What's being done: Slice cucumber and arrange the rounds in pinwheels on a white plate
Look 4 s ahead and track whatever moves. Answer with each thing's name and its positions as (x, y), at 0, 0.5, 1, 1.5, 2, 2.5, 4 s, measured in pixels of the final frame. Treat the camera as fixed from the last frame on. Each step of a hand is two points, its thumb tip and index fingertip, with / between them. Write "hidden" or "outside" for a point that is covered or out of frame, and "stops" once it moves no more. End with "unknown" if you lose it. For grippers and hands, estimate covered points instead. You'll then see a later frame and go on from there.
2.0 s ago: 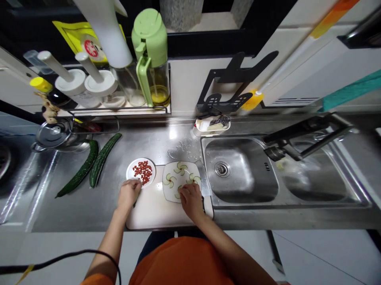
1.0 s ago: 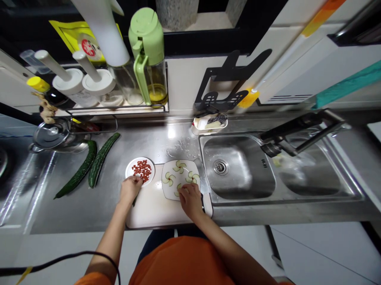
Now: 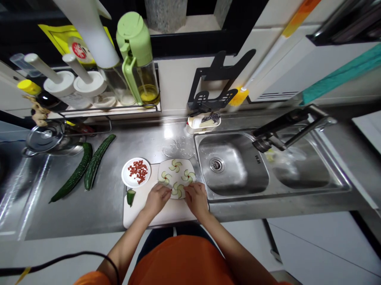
white plate with cucumber pinwheels: (177, 178) (177, 178) (177, 178) (177, 178) (177, 178) (177, 178) (167, 187)
left hand: (170, 192)/(171, 192) (177, 191)/(177, 193) (177, 191)/(178, 192) (175, 191)/(178, 190) (159, 192)/(156, 186) (168, 194)/(165, 190) (152, 212)/(150, 203)
right hand: (188, 191)/(184, 188) (184, 194)/(179, 191) (183, 193)/(179, 190) (184, 193)/(180, 190) (198, 187)/(197, 180) (196, 185)/(194, 180) (184, 194)/(189, 185)

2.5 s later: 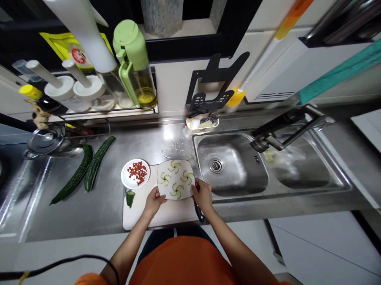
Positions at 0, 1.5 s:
white plate with cucumber pinwheels: (176, 179) (165, 187)
left hand: (167, 195)/(164, 191) (150, 213)/(149, 204)
right hand: (195, 186)/(193, 180) (182, 194)/(187, 186)

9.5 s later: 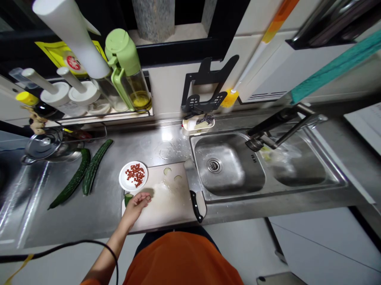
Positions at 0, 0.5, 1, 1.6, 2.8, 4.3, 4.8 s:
white square plate: hidden hidden (287, 250) (176, 152) (168, 149) stops
short cucumber piece: (128, 199) (128, 199) (128, 199) (128, 199) (128, 199) (128, 200) (158, 195)
left hand: (150, 197)/(150, 195) (148, 197)/(149, 195) (143, 200)/(143, 198) (139, 203)/(140, 201) (140, 203)/(141, 201) (132, 200)/(127, 194) (159, 199)/(158, 190)

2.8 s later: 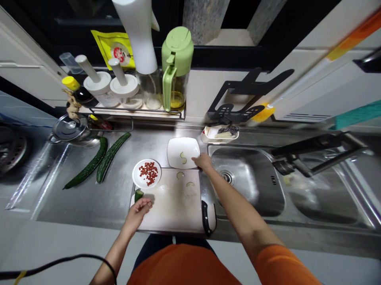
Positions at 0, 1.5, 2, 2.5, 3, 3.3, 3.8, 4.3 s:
short cucumber piece: (139, 194) (138, 197) (169, 199) (174, 198) (174, 197) (175, 196) stops
black-handled kitchen knife: (205, 200) (205, 200) (205, 200) (205, 200) (205, 190) (214, 199) (183, 195) (184, 193)
left hand: (151, 203)/(151, 201) (142, 198)/(137, 191) (170, 203)/(170, 194) (175, 201)/(177, 194) (175, 200)/(175, 191) (176, 200)/(176, 193) (176, 204)/(177, 198) (178, 201)/(179, 196)

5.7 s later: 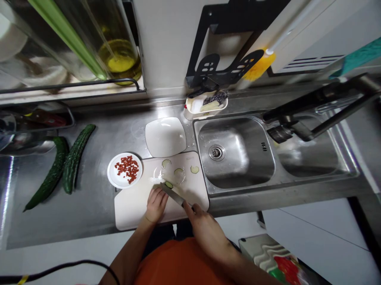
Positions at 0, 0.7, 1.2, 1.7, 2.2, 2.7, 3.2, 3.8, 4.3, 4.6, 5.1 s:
black-handled kitchen knife: (175, 196) (175, 195) (174, 195) (173, 194) (172, 193) (171, 192) (169, 190) (167, 187) (166, 186) (166, 184) (166, 182)
right hand: (199, 216)/(184, 203) (198, 216)/(185, 204) (197, 214)/(184, 203) (194, 212)/(183, 203) (193, 210)/(182, 203) (190, 208)/(181, 201) (188, 206)/(180, 200) (185, 203)/(178, 196) (184, 201)/(177, 196) (183, 199)/(176, 194) (183, 197)/(175, 191)

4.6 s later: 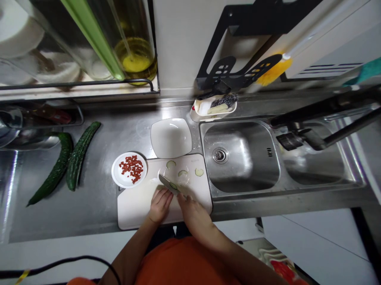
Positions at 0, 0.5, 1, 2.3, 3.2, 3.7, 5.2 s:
black-handled kitchen knife: (170, 186) (170, 184) (175, 194) (178, 197) (176, 194) (173, 190) (170, 185)
right hand: (188, 203)/(180, 196) (187, 200)/(179, 193) (197, 212)/(186, 203) (200, 215)/(188, 206) (195, 212)/(185, 205) (192, 209)/(183, 201) (186, 200)/(178, 190)

